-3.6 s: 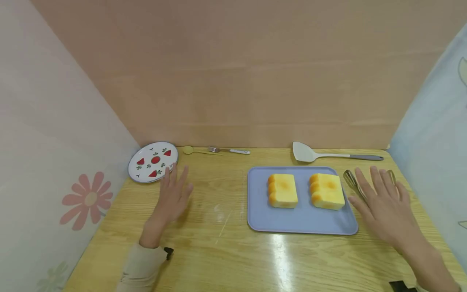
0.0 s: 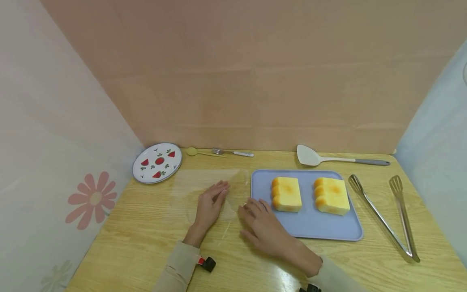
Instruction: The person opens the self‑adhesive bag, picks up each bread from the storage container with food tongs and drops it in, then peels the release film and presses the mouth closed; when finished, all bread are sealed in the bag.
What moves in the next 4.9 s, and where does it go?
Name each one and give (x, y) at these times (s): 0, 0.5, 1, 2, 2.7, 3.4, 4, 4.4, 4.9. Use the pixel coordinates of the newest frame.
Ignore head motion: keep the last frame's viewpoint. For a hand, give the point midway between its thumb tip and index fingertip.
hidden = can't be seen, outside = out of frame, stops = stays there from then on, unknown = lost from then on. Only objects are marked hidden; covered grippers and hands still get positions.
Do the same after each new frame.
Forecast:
left hand: (231, 190) (228, 188) (224, 184) stops
right hand: (242, 222) (240, 217) (240, 216) (247, 208) (289, 195) (355, 193) (398, 202) (406, 208) (401, 213)

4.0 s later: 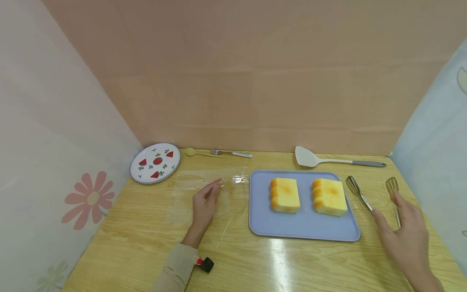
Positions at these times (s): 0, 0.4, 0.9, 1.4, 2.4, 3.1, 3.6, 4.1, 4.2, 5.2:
metal food tongs: (385, 213) (385, 213) (387, 216) (383, 212) (387, 195) (359, 200) (343, 202) (332, 197) (329, 196) (323, 195)
right hand: (394, 203) (402, 209) (396, 214) (394, 214) (401, 206) (374, 207) (353, 208) (340, 200) (338, 199) (334, 200)

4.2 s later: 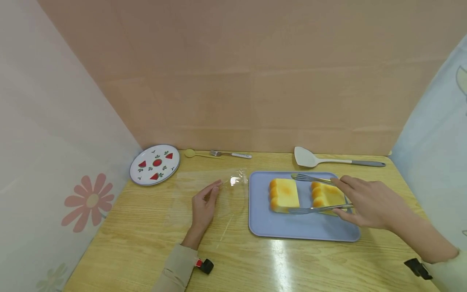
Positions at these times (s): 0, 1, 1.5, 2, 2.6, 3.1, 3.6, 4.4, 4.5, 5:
metal food tongs: (328, 196) (322, 195) (315, 190) (295, 186) (277, 195) (273, 199) (264, 198) (262, 201) stops
thick yellow bread slice: (285, 195) (284, 194) (277, 187) (259, 179) (246, 185) (243, 194) (237, 196) (231, 198) stops
right hand: (338, 199) (333, 200) (325, 195) (308, 190) (292, 201) (287, 207) (279, 204) (274, 205) stops

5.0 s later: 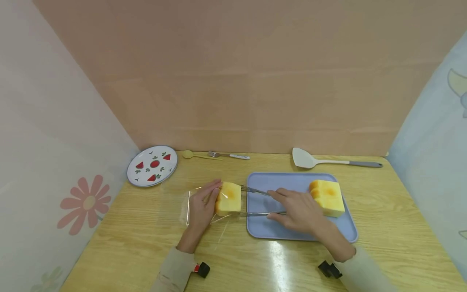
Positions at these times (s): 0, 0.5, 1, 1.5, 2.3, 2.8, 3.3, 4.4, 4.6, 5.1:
metal food tongs: (259, 203) (257, 205) (254, 206) (252, 206) (250, 205) (247, 205) (244, 208) (242, 207) stops
thick yellow bread slice: (228, 199) (227, 200) (225, 200) (224, 196) (221, 195) (218, 195) (215, 199) (213, 199) (211, 198) (209, 195)
right hand: (272, 207) (270, 210) (267, 211) (264, 212) (261, 211) (256, 211) stops

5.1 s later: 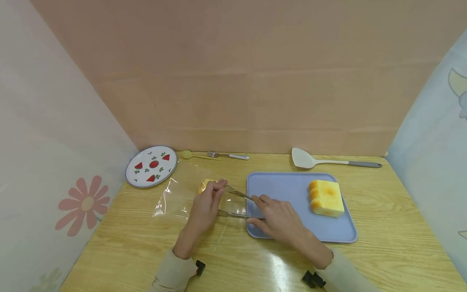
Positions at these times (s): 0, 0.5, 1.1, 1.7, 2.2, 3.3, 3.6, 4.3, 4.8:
clear plastic self-adhesive bag: (198, 196) (199, 200) (200, 204) (201, 208) (200, 211) stops
metal food tongs: (240, 205) (238, 207) (239, 206) (239, 212) (239, 213) (235, 214) stops
thick yellow bread slice: (209, 195) (208, 199) (209, 200) (210, 204) (209, 205) (202, 205) (198, 210) stops
right hand: (253, 212) (252, 214) (252, 213) (251, 218) (252, 219) (247, 220) stops

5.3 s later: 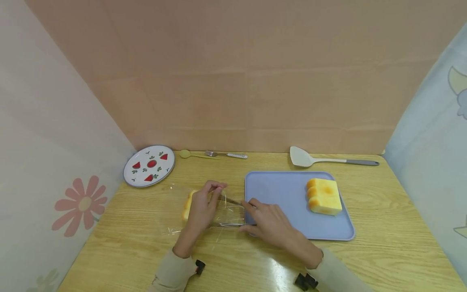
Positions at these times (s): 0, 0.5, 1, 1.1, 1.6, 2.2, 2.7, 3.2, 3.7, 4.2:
metal food tongs: (231, 214) (235, 210) (235, 213) (238, 212) (242, 206) (249, 205) (256, 204) (274, 202) (302, 198) (331, 195)
thick yellow bread slice: (197, 208) (199, 202) (199, 200) stops
left hand: (226, 189) (226, 196) (222, 198) (221, 197) (220, 196) (225, 198) (223, 195) stops
right hand: (243, 219) (246, 216) (249, 219) (251, 218) (255, 212) (259, 210) (267, 210) (284, 210) (314, 206) (345, 201)

